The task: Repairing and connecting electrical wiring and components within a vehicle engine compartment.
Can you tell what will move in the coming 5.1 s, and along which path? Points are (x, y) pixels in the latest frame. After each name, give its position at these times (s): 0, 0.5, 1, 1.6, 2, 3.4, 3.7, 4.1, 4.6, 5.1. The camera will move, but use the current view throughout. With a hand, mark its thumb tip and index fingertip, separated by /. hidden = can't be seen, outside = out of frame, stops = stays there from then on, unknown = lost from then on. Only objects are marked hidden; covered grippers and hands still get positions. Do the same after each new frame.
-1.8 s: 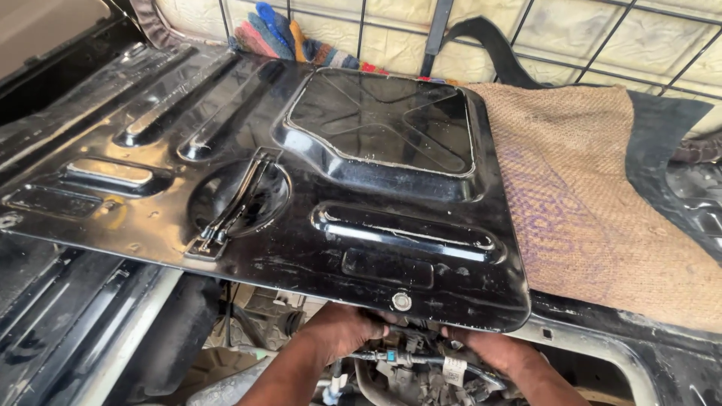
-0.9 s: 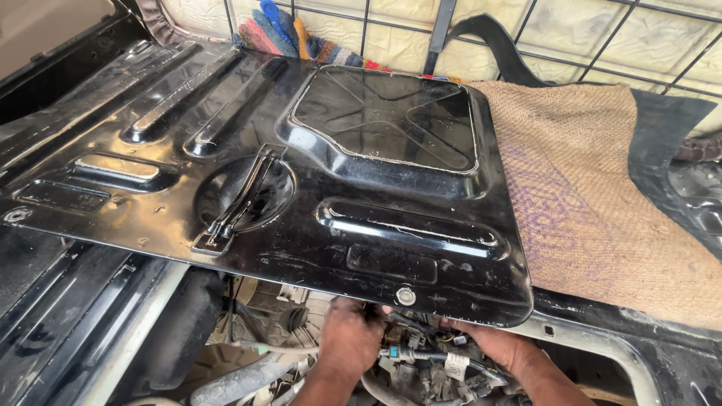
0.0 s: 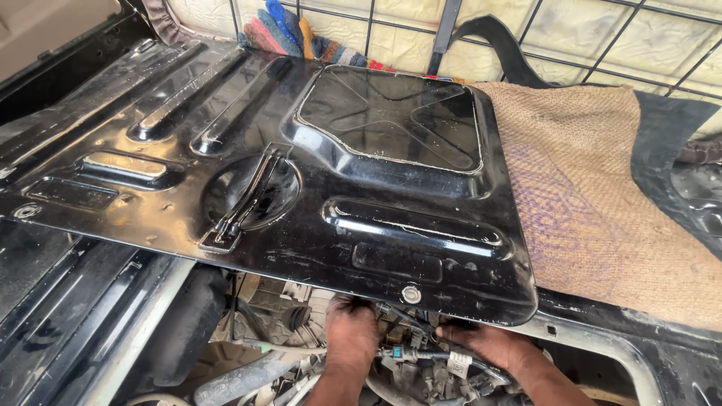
small electrical connector on wiring harness: hidden hidden hidden hidden (376, 336) (404, 329) (407, 329) (399, 331) stops
left hand: (366, 309)/(377, 298) (359, 291)/(361, 272) (352, 350)/(353, 352) (355, 361)/(356, 356) (340, 328)/(342, 349) (389, 327)/(385, 322) (386, 322)/(386, 326) (385, 325)/(385, 323) (370, 345)/(355, 303) (371, 339)/(376, 331)
right hand: (437, 331)/(445, 315) (434, 338)/(441, 323) (445, 326)/(453, 308) (418, 376)/(417, 344) (385, 338)/(379, 328) (414, 335)/(407, 317) (427, 331)/(419, 318) (401, 352)/(387, 310) (407, 331)/(402, 318) (408, 332)/(401, 321)

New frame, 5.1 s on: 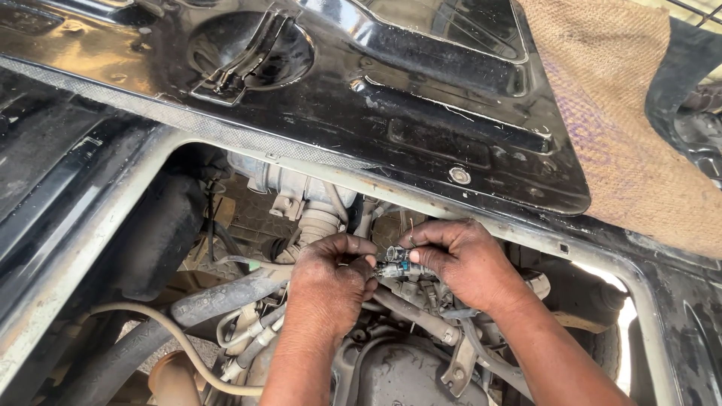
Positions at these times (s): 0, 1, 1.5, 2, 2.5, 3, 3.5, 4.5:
small electrical connector on wiring harness: (396, 256) (402, 261) (406, 259) (424, 245) (400, 266) (404, 263) (416, 260) (422, 245)
left hand: (372, 260)/(377, 253) (387, 250)/(379, 261) (393, 249)/(385, 255) (393, 244)/(380, 260) (354, 207)/(392, 264) (393, 243)/(392, 253) (402, 260)/(389, 251) (383, 271)/(380, 244)
right hand: (412, 256)/(404, 246) (414, 258)/(405, 247) (415, 257)/(407, 247) (439, 245)/(419, 226) (410, 262)/(404, 246) (413, 270)/(401, 245) (410, 268)/(408, 243) (434, 246)/(427, 225)

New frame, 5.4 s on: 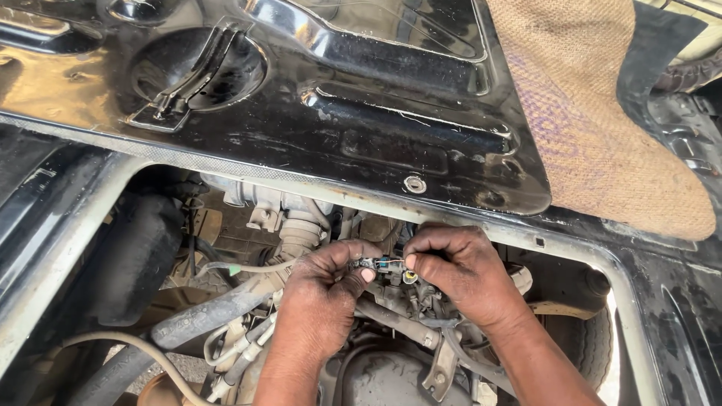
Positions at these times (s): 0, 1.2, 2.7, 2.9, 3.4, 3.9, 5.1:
small electrical connector on wiring harness: (396, 265) (388, 264) (383, 270) stops
right hand: (407, 262)/(403, 262) (404, 270)/(391, 255) (398, 269)/(397, 264) (393, 268)/(392, 264) stops

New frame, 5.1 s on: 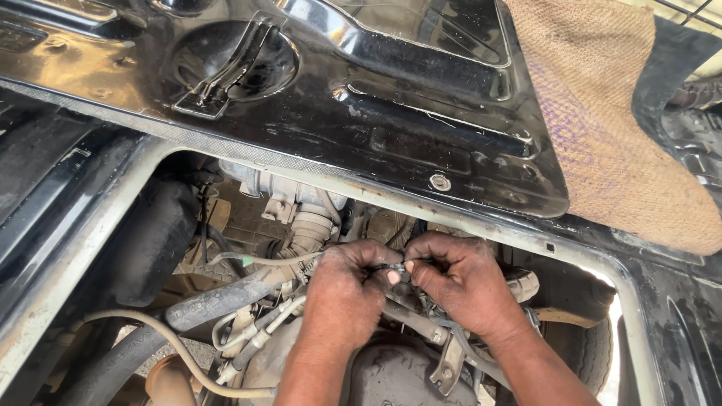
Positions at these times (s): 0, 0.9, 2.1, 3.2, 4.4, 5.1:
small electrical connector on wiring harness: (400, 270) (397, 245) (409, 238) (416, 253) (422, 256) (429, 261)
blue test bulb with wire leads: hidden hidden (318, 279) (328, 263) (327, 259) (337, 257)
left hand: (396, 276)/(400, 264) (395, 257)/(400, 234) (385, 248)/(388, 232) (395, 264)/(406, 250) (393, 266)/(401, 247) (400, 271)/(414, 247)
right hand: (410, 270)/(410, 265) (412, 259)/(403, 238) (421, 248)/(417, 230) (431, 256)/(427, 244) (440, 262)/(439, 254) (447, 257)/(438, 245)

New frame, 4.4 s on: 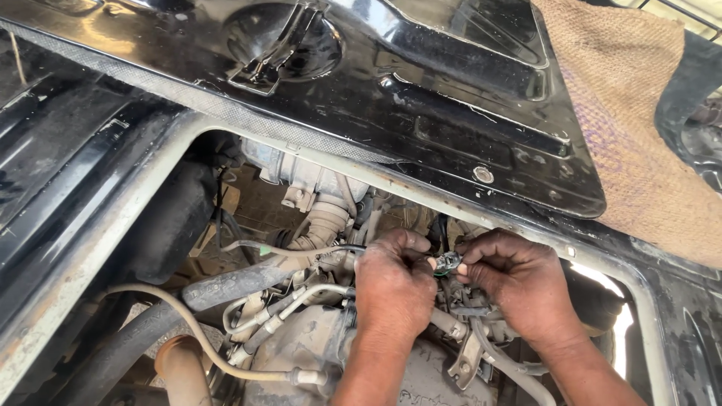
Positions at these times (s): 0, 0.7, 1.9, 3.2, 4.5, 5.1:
small electrical connector on wiring harness: (448, 262) (455, 267) (456, 269) (485, 254) (487, 274) (463, 249)
blue test bulb with wire leads: (353, 257) (365, 255) (362, 257) (415, 215) hidden hidden
left hand: (420, 269)/(428, 251) (428, 274)/(443, 251) (435, 265)/(442, 256) (423, 266)/(409, 232) (431, 284)/(420, 252) (432, 283)/(419, 253)
right hand: (465, 269)/(464, 261) (472, 264)/(463, 252) (464, 269)/(452, 261) (509, 270)/(501, 253) (511, 284)/(511, 280) (462, 258)/(468, 246)

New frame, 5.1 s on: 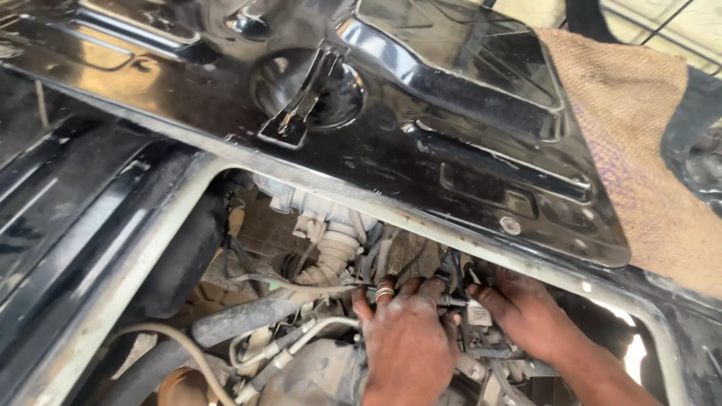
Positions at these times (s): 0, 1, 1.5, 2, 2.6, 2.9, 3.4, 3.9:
left hand: (448, 320)/(432, 287) (367, 260)/(339, 241) (318, 246)/(286, 225) (307, 242)/(279, 221) (321, 250)/(278, 230) (351, 267)/(336, 282) (373, 342)/(351, 328) (371, 350)/(352, 340)
right hand: (474, 287)/(478, 273) (457, 259)/(461, 234) (480, 266)/(495, 244) (495, 245)/(507, 227) (480, 267)/(503, 250) (578, 359)/(578, 324) (634, 341)/(663, 330) (634, 347)/(678, 333)

